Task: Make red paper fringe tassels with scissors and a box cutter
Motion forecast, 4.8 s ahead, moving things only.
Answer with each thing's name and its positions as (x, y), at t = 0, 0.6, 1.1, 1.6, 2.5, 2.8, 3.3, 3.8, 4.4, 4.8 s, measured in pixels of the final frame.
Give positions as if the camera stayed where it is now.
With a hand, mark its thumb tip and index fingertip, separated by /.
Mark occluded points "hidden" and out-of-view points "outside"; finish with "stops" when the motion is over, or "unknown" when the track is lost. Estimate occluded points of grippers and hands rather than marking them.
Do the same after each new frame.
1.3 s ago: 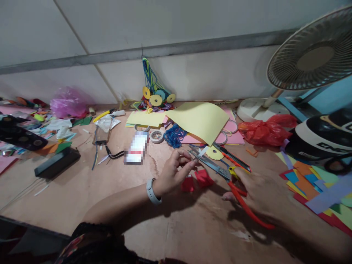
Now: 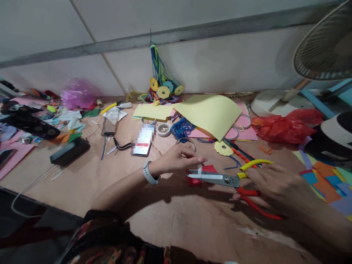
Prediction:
scissors with red and yellow handles: hidden (255, 157) (279, 148) (272, 153) stops
small strip of white tape: (200, 170) (194, 141) (203, 153) (206, 154) (221, 166) (232, 168) (209, 166) (207, 168) stops
left hand: (206, 160)/(202, 167) (187, 141)/(197, 148) (190, 141)/(200, 151) (189, 143)/(203, 153) (201, 166)/(221, 161) (217, 186)/(221, 169) (225, 217)/(216, 182) (223, 216)/(214, 184) (222, 215)/(214, 183) (223, 218)/(215, 183)

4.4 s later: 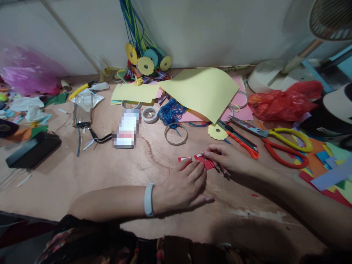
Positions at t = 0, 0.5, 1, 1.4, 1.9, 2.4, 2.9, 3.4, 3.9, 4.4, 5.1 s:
orange and black box cutter: (241, 141) (241, 141) (241, 141) (241, 141) (241, 141) (241, 141) (241, 141) (241, 141) (241, 141) (235, 130) (245, 133)
left hand: (216, 204)/(207, 171) (217, 207)/(208, 171) (217, 208)/(208, 172) (217, 209)/(208, 168) (214, 203)/(205, 165) (214, 207)/(203, 168) (213, 206)/(203, 167) (211, 205)/(203, 167) (213, 205)/(206, 165) (204, 182)/(200, 150) (193, 185)/(196, 158)
right hand: (201, 152)/(209, 160) (201, 153)/(208, 161) (201, 153)/(206, 160) (201, 152)/(207, 161) (200, 153)/(207, 160) (198, 149)/(211, 163) (213, 138)/(219, 148) (203, 150)/(215, 154) (205, 148)/(213, 153) (231, 133)/(232, 127) (246, 143)/(244, 139)

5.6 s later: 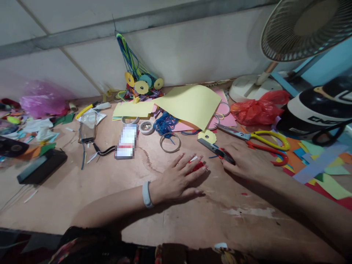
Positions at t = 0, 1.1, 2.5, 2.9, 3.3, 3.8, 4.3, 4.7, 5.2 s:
red fringed paper piece: (197, 165) (197, 165) (197, 165) (197, 165) (197, 165) (197, 165) (197, 165) (190, 157) (192, 147)
red fringed paper piece: (182, 168) (182, 168) (182, 168) (182, 168) (182, 168) (182, 168) (182, 168) (174, 162) (171, 151)
orange and black box cutter: (219, 152) (214, 161) (233, 177) (233, 177) (233, 177) (233, 177) (212, 154) (223, 162) (223, 162)
dark green paper piece: hidden hidden hidden hidden hidden (210, 163) (194, 187) (194, 199) (192, 176)
left hand: (201, 195)/(207, 168) (191, 185)/(203, 180) (192, 191)/(209, 189) (190, 189)/(207, 188) (192, 190)/(210, 186) (194, 193)/(196, 157) (190, 201)/(198, 195) (188, 196)/(195, 198) (188, 187)/(194, 182)
right hand: (223, 157)/(222, 154) (219, 168)/(213, 161) (327, 178)/(326, 171) unknown

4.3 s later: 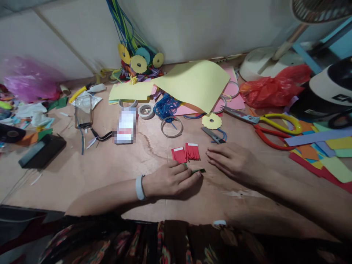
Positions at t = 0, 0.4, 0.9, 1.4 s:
red fringed paper piece: (193, 151) (192, 142) (195, 131) (195, 131)
red fringed paper piece: (179, 155) (175, 146) (172, 136) (172, 136)
orange and black box cutter: (216, 139) (228, 146) stops
dark green paper piece: (196, 171) (195, 182) (194, 161) (190, 162)
left hand: (191, 184)/(199, 179) (189, 179)/(196, 182) (189, 171)/(196, 166) (186, 167)/(191, 163)
right hand: (214, 163)/(205, 159) (200, 173)/(185, 159) (206, 164)/(201, 163) (205, 167)/(199, 163)

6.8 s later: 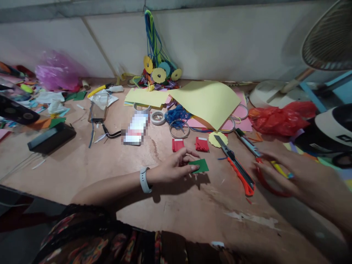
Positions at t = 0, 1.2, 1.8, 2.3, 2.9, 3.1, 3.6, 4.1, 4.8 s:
left hand: (200, 167)/(198, 160) (201, 180)/(204, 166) (202, 180)/(201, 167) (200, 171)/(196, 173) (200, 174)/(196, 175) (200, 174)/(195, 173) (203, 170)/(202, 172) (203, 171)/(200, 174) (202, 168)/(197, 173)
right hand: (258, 170)/(254, 156) (206, 170)/(205, 172) (208, 172)/(208, 174) (211, 172)/(211, 173) (205, 171)/(207, 173) (207, 171)/(208, 173) (207, 169)/(207, 172) (205, 169)/(204, 171) (206, 167)/(207, 173)

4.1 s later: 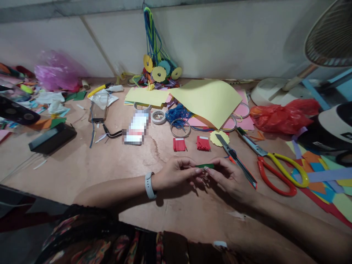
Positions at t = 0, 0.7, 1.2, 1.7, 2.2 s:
dark green paper piece: (204, 166) (200, 166) (205, 174) (205, 173) (205, 182)
left hand: (205, 170)/(202, 174) (203, 168)/(199, 172) (207, 177)/(203, 183) (205, 176)/(201, 181) (208, 185)/(202, 192)
right hand: (207, 169)/(206, 171) (207, 167)/(209, 173) (205, 174)/(212, 183) (210, 168)/(216, 177) (206, 181)/(210, 188)

